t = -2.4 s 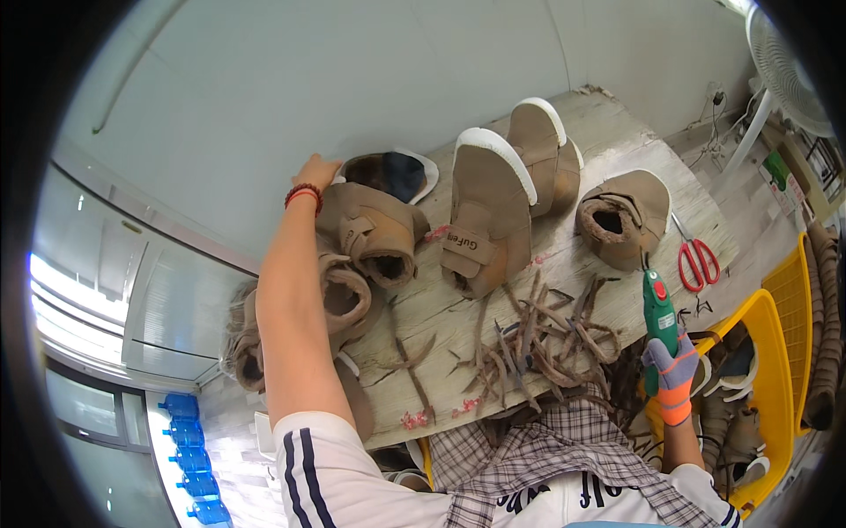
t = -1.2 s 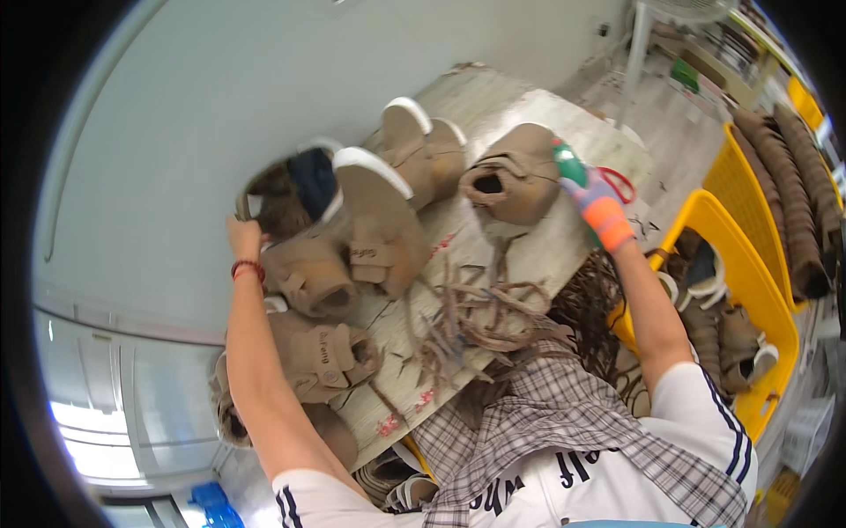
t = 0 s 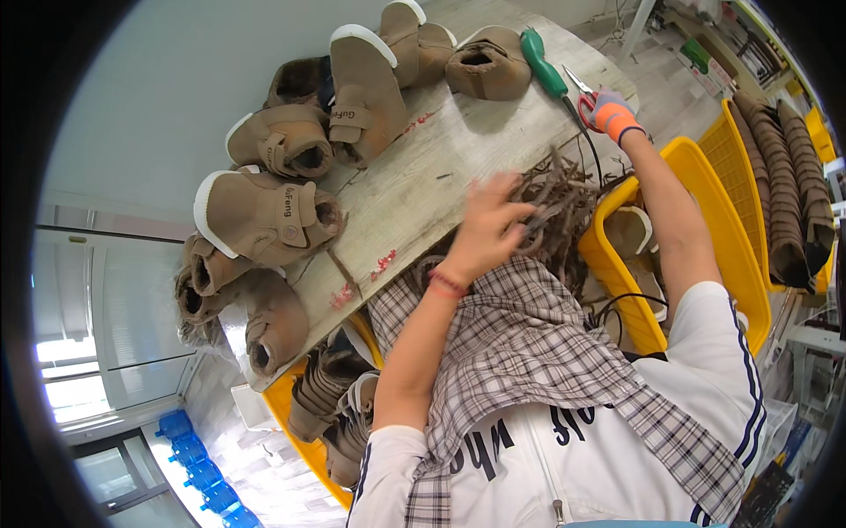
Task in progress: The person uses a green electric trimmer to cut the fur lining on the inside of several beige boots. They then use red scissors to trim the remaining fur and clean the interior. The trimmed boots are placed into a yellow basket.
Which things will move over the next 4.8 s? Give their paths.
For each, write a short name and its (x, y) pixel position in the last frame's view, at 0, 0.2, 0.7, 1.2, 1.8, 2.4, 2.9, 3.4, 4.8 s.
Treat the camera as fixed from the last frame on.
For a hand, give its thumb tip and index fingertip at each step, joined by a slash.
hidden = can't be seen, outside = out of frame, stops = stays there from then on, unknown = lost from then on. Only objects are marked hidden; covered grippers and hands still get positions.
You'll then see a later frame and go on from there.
red scissors: (584, 98) (598, 105) (603, 109) (433, 238) (431, 330) (418, 350) (401, 355) (396, 347) (401, 323)
pile of brown fur scraps: (549, 205) (439, 267) stops
beige fur-lined boot: (275, 326) (275, 326) (275, 326) (270, 355) (408, 342) (409, 353) (407, 358) (405, 360) (411, 352)
left hand: (511, 228)/(518, 209) (377, 253)/(346, 242) (283, 346)/(261, 330) (254, 376)/(251, 358) (360, 373)/(366, 360) (378, 395)/(378, 385) (376, 394)/(376, 381) (375, 394)/(376, 382) (357, 381)/(361, 364)
right hand: (594, 108)/(599, 98) (607, 115)/(613, 113) (591, 97)/(593, 94) (439, 254)/(435, 222) (450, 327)/(441, 311) (436, 345)/(430, 328) (415, 343)/(413, 337) (414, 344)/(408, 337) (423, 317)/(411, 295)

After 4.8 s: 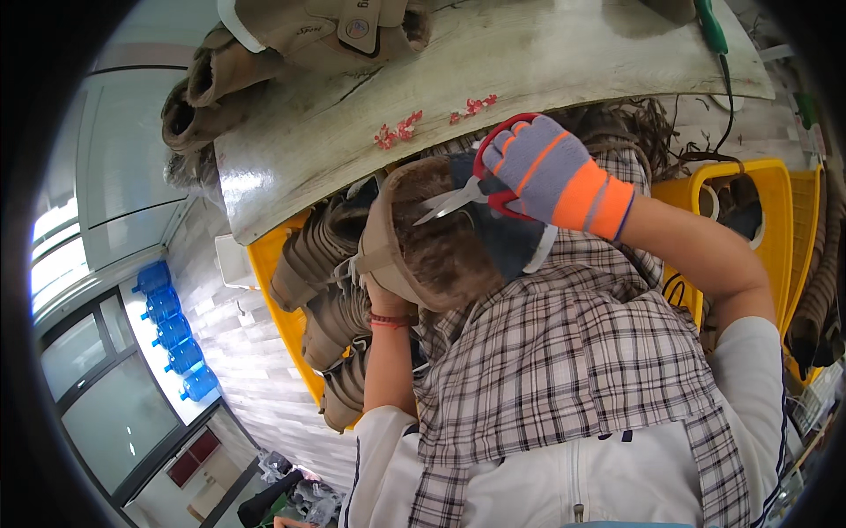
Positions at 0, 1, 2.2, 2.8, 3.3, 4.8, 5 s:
red scissors: (478, 191) (654, 92) (545, 65) (513, 166) (452, 209) (452, 261) (480, 218)
beige fur-lined boot: (449, 231) (453, 189) (426, 48) stops
beige fur-lined boot: (330, 32) (330, 32) (281, 196) (447, 249) (443, 248) (432, 253) (439, 249)
left hand: (374, 250)/(384, 230) (374, 260)/(362, 186) (317, 259)/(298, 246) (388, 282)/(400, 269) (371, 250)/(385, 226) (405, 288)/(394, 272) (398, 285)/(394, 267)
right hand: (507, 194)/(502, 160) (629, 90)/(624, 78) (510, 74)/(529, 61) (529, 182)/(529, 148) (478, 212)/(474, 187) (491, 252)/(491, 237) (508, 238)/(505, 202)

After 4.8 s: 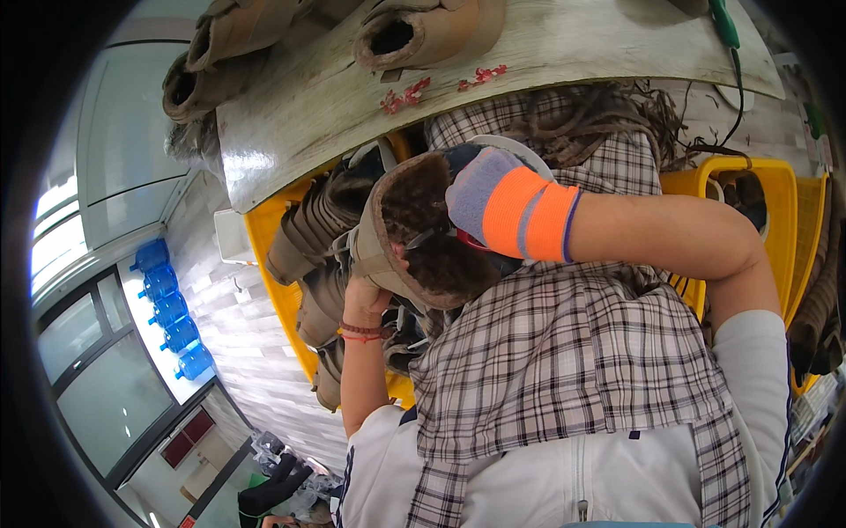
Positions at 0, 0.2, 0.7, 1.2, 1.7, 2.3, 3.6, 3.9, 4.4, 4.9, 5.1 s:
red scissors: (449, 234) (480, 190) (595, 145) (604, 129) (586, 115) (626, 113) (558, 120) (597, 127) (643, 68) (671, 16) (652, 11)
beige fur-lined boot: (430, 33) (430, 33) (430, 33) (430, 33) (430, 33) (413, 12) (436, 118) (392, 137) (528, 53) (583, 31) (642, 63)
beige fur-lined boot: (430, 227) (437, 223) (257, 181) (242, 58) (270, 205) (247, 158) (247, 158) (247, 158) (235, 156) (330, 109) (431, 127)
left hand: (400, 262)/(390, 245) (393, 259)/(390, 241) (216, 269)/(204, 234) (180, 102)/(182, 63) (234, 228)/(234, 198) (337, 46)/(343, 33) (367, 183)/(381, 166) (360, 235)/(326, 187) (281, 120)/(240, 121) (299, 230)/(265, 199) (427, 209)/(406, 158)
right hand: (490, 226)/(492, 211) (508, 212)/(508, 175) (587, 175)/(608, 155) (590, 161)/(612, 133) (572, 135)/(592, 116) (606, 134)/(629, 112) (581, 140)/(587, 103) (559, 181)/(559, 114) (580, 89)/(594, 71) (606, 40)/(605, 18) (594, 61)/(583, 35)

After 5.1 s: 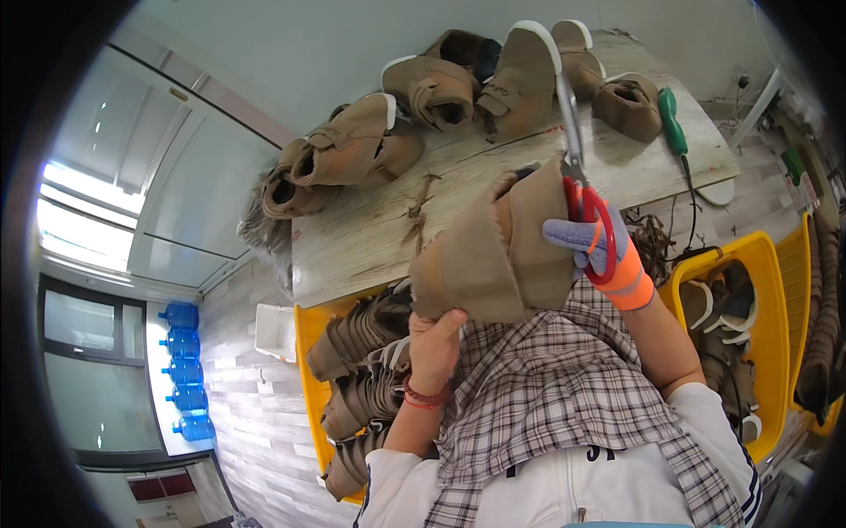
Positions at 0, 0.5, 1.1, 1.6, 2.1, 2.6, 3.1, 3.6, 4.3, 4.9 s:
red scissors: (579, 185) (619, 209) (625, 128) (476, 167) (619, 204) (533, 291) (514, 311) (517, 317) (506, 321) (500, 322)
pile of brown fur scraps: hidden hidden (572, 256) (585, 243) stops
beige fur-lined boot: (539, 235) (588, 230) (595, 155) (504, 161) (505, 186) stops
beige fur-lined boot: (465, 267) (545, 254) (543, 159) (434, 189) stops
beige fur-lined boot: (344, 143) (344, 143) (344, 143) (344, 143) (260, 197) (465, 295) (474, 303) (484, 299) (483, 318) (488, 321)
left hand: (461, 314)/(451, 284) (552, 300)/(551, 275) (614, 315)/(623, 303) (322, 197)/(302, 177) (221, 279)/(227, 257) (392, 342)/(404, 325) (407, 348)/(417, 332) (414, 344)/(422, 326) (418, 349)/(426, 331) (423, 347)/(432, 330)
right hand: (545, 227)/(546, 209) (585, 254)/(581, 210) (581, 151)/(595, 139) (459, 177)/(473, 171) (596, 202)/(601, 182) (551, 297)/(550, 273) (530, 316)/(531, 295) (537, 323)/(537, 303) (521, 334)/(522, 309) (517, 334)/(518, 313)

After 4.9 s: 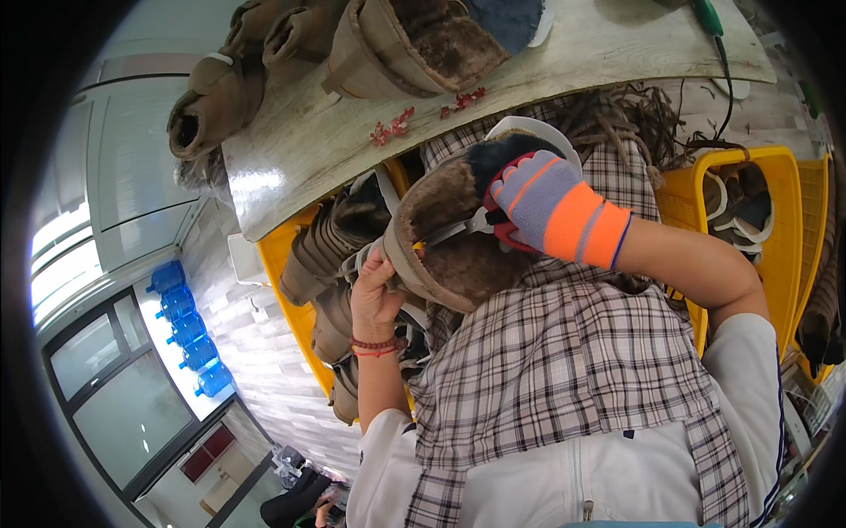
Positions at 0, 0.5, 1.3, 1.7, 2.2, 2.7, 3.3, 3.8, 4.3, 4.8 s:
red scissors: (482, 220) (490, 175) (479, 172) (534, 192) (573, 28) outside (613, 60) (467, 198) (440, 213) (473, 200)
beige fur-lined boot: (357, 58) (357, 58) (357, 58) (357, 58) (357, 58) (392, 41) (385, 40) stops
beige fur-lined boot: (465, 222) (471, 222) (469, 220) (474, 215) (614, 7) outside (498, 3) stops
beige fur-lined boot: (300, 38) (300, 38) (300, 38) (300, 38) (300, 38) (300, 38) (235, 120) (409, 207) (419, 208) (424, 207)
left hand: (389, 263)/(398, 237) (380, 238)/(392, 224) (383, 234)/(394, 219) (374, 245)/(390, 217) (312, 112)/(329, 98) (371, 48)/(363, 44) (169, 204)/(176, 178) (327, 271)/(338, 249) (345, 264)/(357, 239) (345, 265)/(355, 241)
right hand: (507, 235)/(506, 206) (515, 175)/(514, 150) (505, 172)/(501, 150) (535, 223)/(539, 194) (529, 20)/(546, 3) outside (589, 79)/(584, 50) (496, 205)/(491, 172) (470, 215)/(467, 185) (498, 210)/(493, 179)

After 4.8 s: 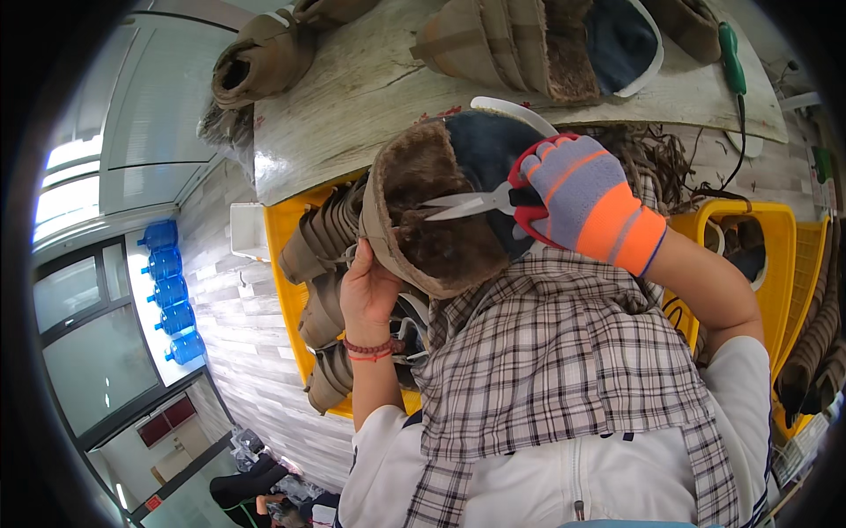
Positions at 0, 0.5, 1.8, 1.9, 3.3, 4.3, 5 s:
red scissors: (505, 199) (493, 221) (611, 20) (611, 21) (528, 195) (515, 199) (542, 205)
beige fur-lined boot: (449, 40) (449, 40) (476, 32) (473, 33) stops
beige fur-lined boot: (449, 202) (450, 196) (618, 39) (615, 37) (616, 66) stops
beige fur-lined boot: (262, 62) (262, 62) (262, 62) (262, 62) (464, 192) stops
left hand: (361, 243)/(375, 222) (356, 245)/(371, 222) (443, 29)/(459, 28) (443, 30)/(455, 30) (367, 230)/(384, 210) (374, 228)/(389, 202) (375, 232)/(391, 205)
right hand: (526, 212)/(527, 184) (515, 235)/(522, 209) (574, 24)/(577, 12) (574, 22)/(577, 10) (550, 204)/(551, 177) (541, 205)/(547, 186) (559, 218)/(567, 187)

